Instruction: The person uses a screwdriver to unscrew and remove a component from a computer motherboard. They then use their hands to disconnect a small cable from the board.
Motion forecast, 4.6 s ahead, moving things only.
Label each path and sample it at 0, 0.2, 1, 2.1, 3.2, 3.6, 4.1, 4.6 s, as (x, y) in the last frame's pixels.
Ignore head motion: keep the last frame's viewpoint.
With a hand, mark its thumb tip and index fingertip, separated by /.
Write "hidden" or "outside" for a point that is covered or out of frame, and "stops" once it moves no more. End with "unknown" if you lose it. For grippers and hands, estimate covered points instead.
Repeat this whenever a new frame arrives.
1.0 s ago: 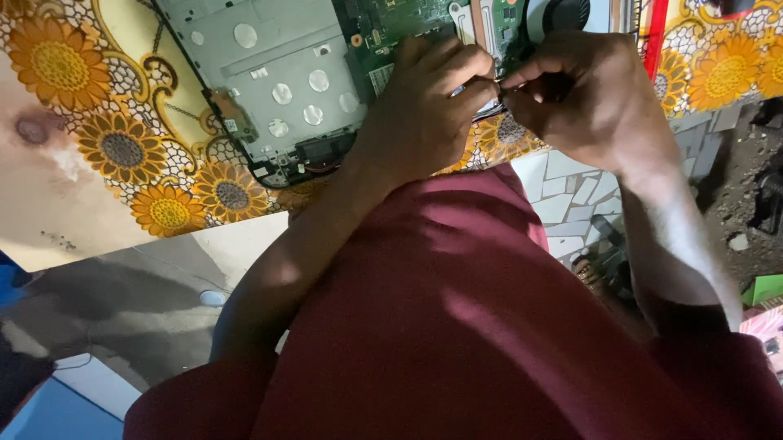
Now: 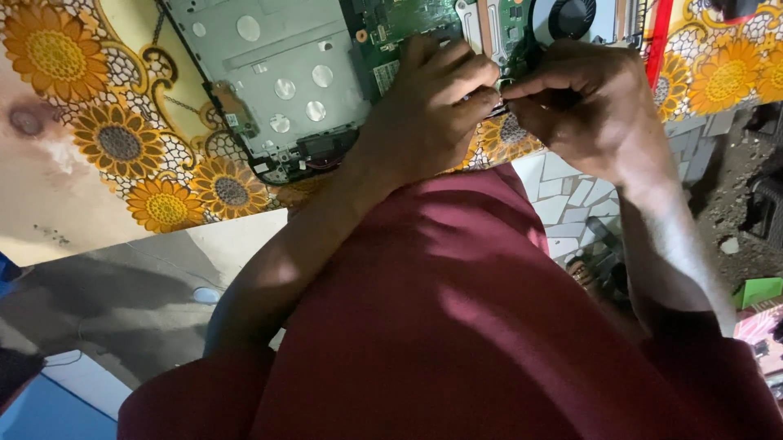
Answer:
left hand: (474, 97)/(480, 102) (483, 101)/(486, 102) (498, 101)/(487, 110) (489, 109)/(496, 96) (470, 104)/(480, 102) (484, 91)/(483, 94) (464, 103)/(479, 100) (483, 94)/(493, 95)
right hand: (518, 94)/(507, 101) (525, 93)/(506, 102) (518, 90)/(511, 97) (511, 78)/(511, 83) (510, 81)/(515, 89) (533, 74)/(525, 97) (516, 72)/(512, 83) (535, 101)/(517, 94)

